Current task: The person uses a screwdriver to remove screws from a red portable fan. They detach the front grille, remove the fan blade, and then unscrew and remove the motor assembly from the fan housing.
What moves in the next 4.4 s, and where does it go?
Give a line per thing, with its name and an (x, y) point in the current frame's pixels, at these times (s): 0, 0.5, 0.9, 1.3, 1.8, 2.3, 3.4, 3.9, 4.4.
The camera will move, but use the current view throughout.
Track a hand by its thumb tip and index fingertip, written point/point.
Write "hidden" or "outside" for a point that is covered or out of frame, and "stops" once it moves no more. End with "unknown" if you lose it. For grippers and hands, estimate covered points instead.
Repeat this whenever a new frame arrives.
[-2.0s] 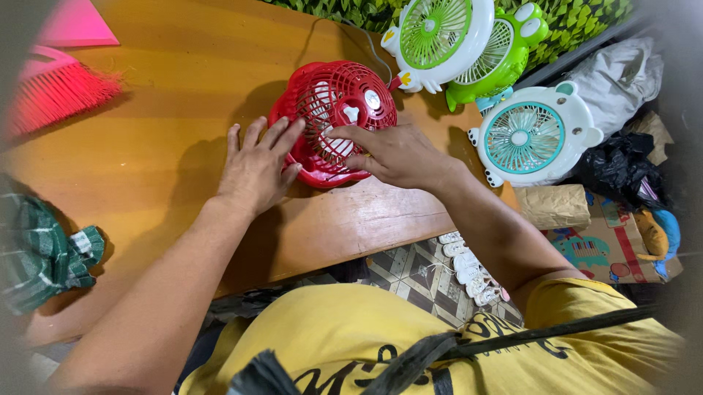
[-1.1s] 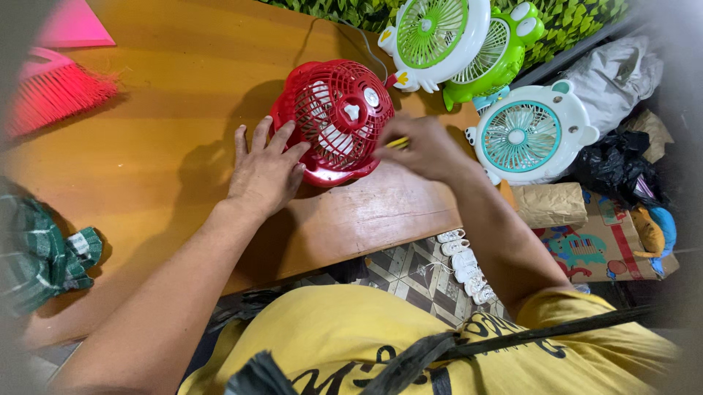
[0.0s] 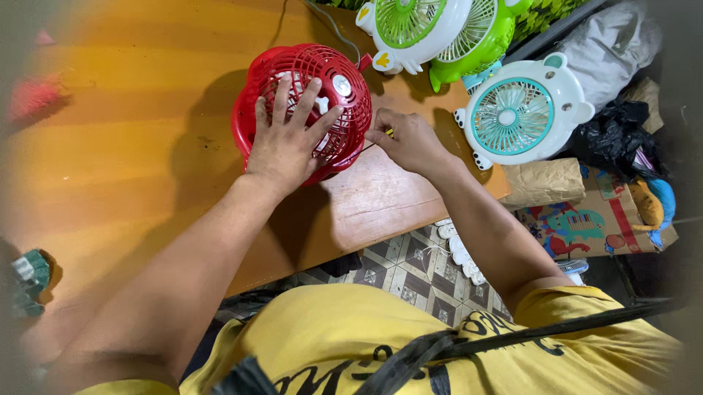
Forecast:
yellow-handled screwdriver: (381, 136) (377, 144) (380, 143) (381, 149) (386, 146) (386, 130) (404, 119) (393, 117) (386, 110)
left hand: (314, 160)/(340, 110) (317, 158)/(343, 111) (315, 153)/(345, 109) (318, 156)/(346, 109) (314, 160)/(343, 106) (304, 154)/(328, 93) (350, 148)/(339, 79) (338, 145)/(333, 75) (338, 143)/(328, 72)
right hand: (372, 133)/(379, 132) (375, 132)/(372, 119) (379, 143)/(371, 126) (385, 142)/(379, 134) (380, 149)/(376, 141) (382, 132)/(386, 127) (409, 105)/(414, 110) (392, 108)/(400, 107) (379, 95)/(392, 95)

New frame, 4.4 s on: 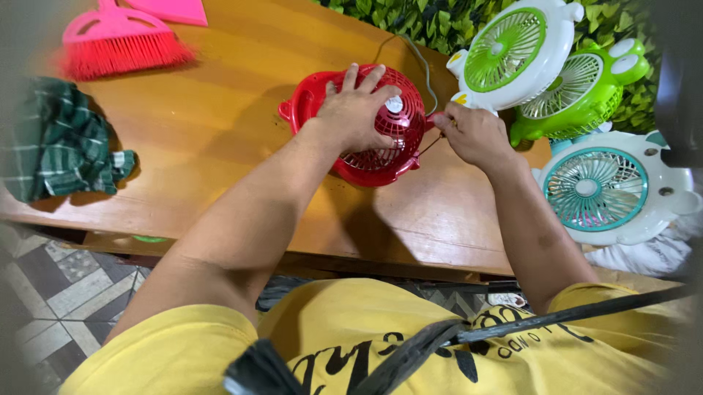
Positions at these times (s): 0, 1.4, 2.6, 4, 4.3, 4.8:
red fan body with white blade: (358, 124) (287, 96) (284, 99) (283, 100) (284, 101) (294, 108)
yellow-handled screwdriver: (440, 136) (391, 128) (392, 127) (391, 128) (388, 124) (403, 114)
left hand: (391, 152)/(397, 89) (331, 119)/(329, 57) (336, 132)/(332, 62) (336, 132)/(331, 60) (335, 131)/(330, 60) (335, 109)/(330, 68)
right hand: (438, 121)/(450, 124) (392, 134)/(385, 109) (389, 130)/(376, 98) (387, 124)/(376, 96) (387, 118)/(377, 96) (408, 111)/(396, 91)

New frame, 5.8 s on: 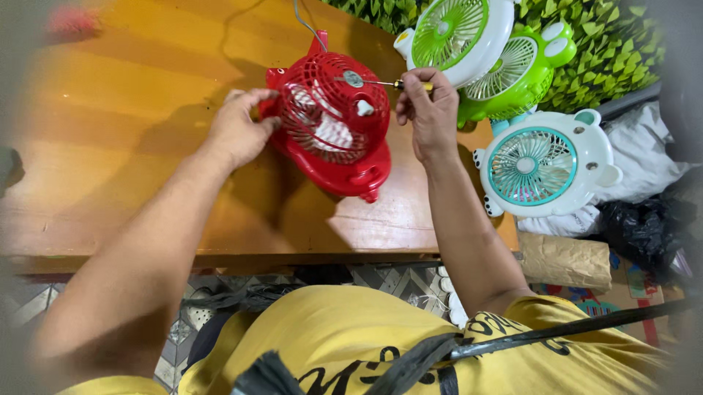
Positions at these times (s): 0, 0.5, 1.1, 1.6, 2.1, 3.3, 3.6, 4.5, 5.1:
red fan body with white blade: (328, 122) (346, 128) (376, 147) (376, 148) (377, 148) (380, 149) stops
yellow-handled screwdriver: (400, 84) (356, 129) (398, 168) (396, 171) hidden (368, 89) (366, 95) (359, 91) (354, 88)
left hand: (275, 125)/(271, 97) (300, 168)/(295, 148) (344, 189)/(338, 174) (347, 191)/(340, 176) (346, 189)/(342, 171) (347, 187)/(342, 170) (348, 172)/(343, 165) (329, 134)/(314, 126) (328, 135)/(314, 132)
right hand: (410, 77)/(407, 79) (351, 128)/(359, 124) (387, 167)/(396, 165) (383, 172)/(392, 169) (378, 171)/(369, 157) (361, 93)/(365, 88) (357, 100)/(362, 93) (344, 80)/(356, 75) (349, 71)/(342, 62)

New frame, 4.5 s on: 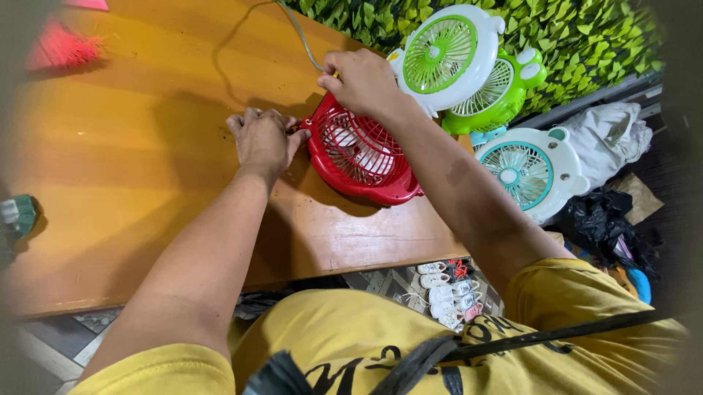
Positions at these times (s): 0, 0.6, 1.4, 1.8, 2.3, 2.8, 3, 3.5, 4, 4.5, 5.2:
yellow-handled screwdriver: (336, 92) (331, 90) (327, 80) (329, 83) (331, 87) (332, 74) (330, 83) (330, 86) (327, 87) (330, 73) (331, 83)
left hand: (308, 136)/(293, 129) (307, 137)/(293, 134) (328, 94)/(326, 85) (333, 96)/(332, 87) (336, 100)/(329, 95) (333, 96)/(331, 89) (333, 95)/(331, 82) (331, 94)/(327, 83) (332, 99)/(330, 88) stops
right hand: (321, 82)/(332, 76) (325, 72)/(318, 63) (329, 79)/(327, 67) (323, 85)/(322, 72) (326, 71)/(336, 64) (328, 80)/(332, 65) (329, 78)/(326, 63) (329, 73)/(336, 65) (327, 77)/(333, 67) (323, 86)/(330, 70) (325, 87)/(327, 77)

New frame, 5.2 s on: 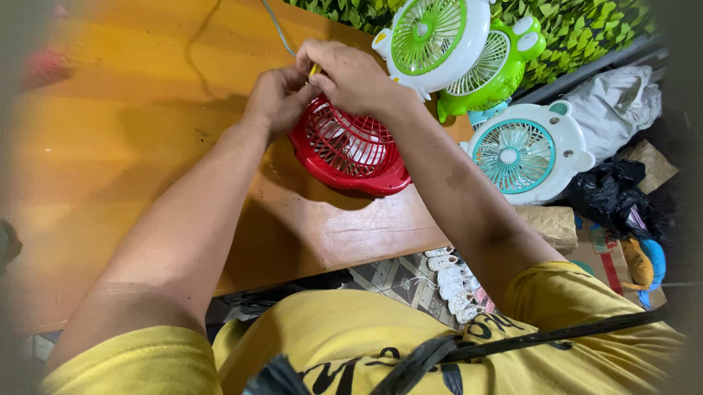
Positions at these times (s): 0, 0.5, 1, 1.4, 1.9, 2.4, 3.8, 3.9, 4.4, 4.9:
red fan body with white blade: (350, 135) (346, 134) (347, 133) (350, 130) (338, 128) (365, 97) (307, 131) (303, 127) (301, 129) (299, 132)
yellow-handled screwdriver: (313, 72) (310, 73) (317, 71) (412, 82) (404, 180) hidden hidden (336, 206) (347, 208) (342, 209)
left hand: (315, 86)/(313, 83) (315, 87)/(310, 80) (311, 97)/(299, 79) (307, 113)/(298, 98) (321, 105)/(279, 81) (295, 97)/(313, 96) (258, 86)/(223, 67) (254, 80)/(213, 63) (250, 72)/(204, 48) (250, 82)/(239, 79)
right hand: (307, 77)/(309, 66) (304, 78)/(305, 61) (309, 77)/(305, 58) (427, 74)/(429, 60) (395, 142)/(387, 159) (420, 109)/(429, 85) (364, 107)/(377, 97) (366, 107)/(377, 99) (374, 106)/(363, 115) (354, 113)/(357, 113)

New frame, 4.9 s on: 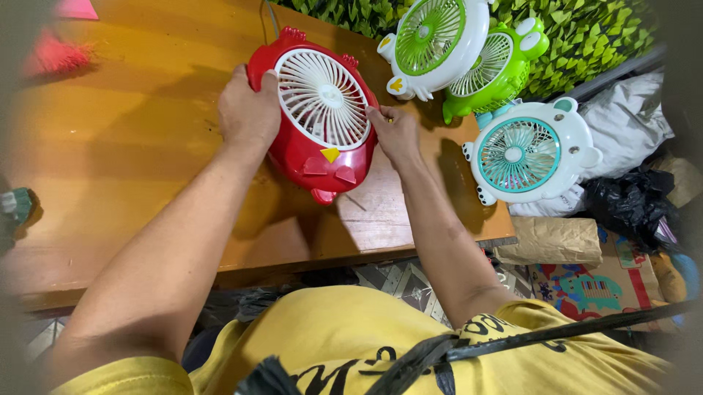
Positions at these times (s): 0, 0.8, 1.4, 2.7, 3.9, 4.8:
red fan body with white blade: (314, 122) (317, 113) (316, 108) (319, 145) (298, 116) (310, 129)
red front cover with white grille: (316, 111) (316, 98) (322, 88) (316, 70) (327, 23) (331, 62)
yellow-handled screwdriver: (355, 202) (343, 190) (361, 184) (402, 136) hidden (410, 111)
left hand: (269, 71)/(258, 69) (274, 59)/(251, 47) (280, 45)/(249, 26) (244, 31)/(242, 15) (242, 102)/(246, 92) (269, 90)/(249, 58)
right hand: (369, 106)/(372, 107) (379, 87)/(387, 91) (384, 78)/(381, 92) (412, 64)/(400, 64) (358, 65)/(360, 43) (410, 89)/(420, 69)

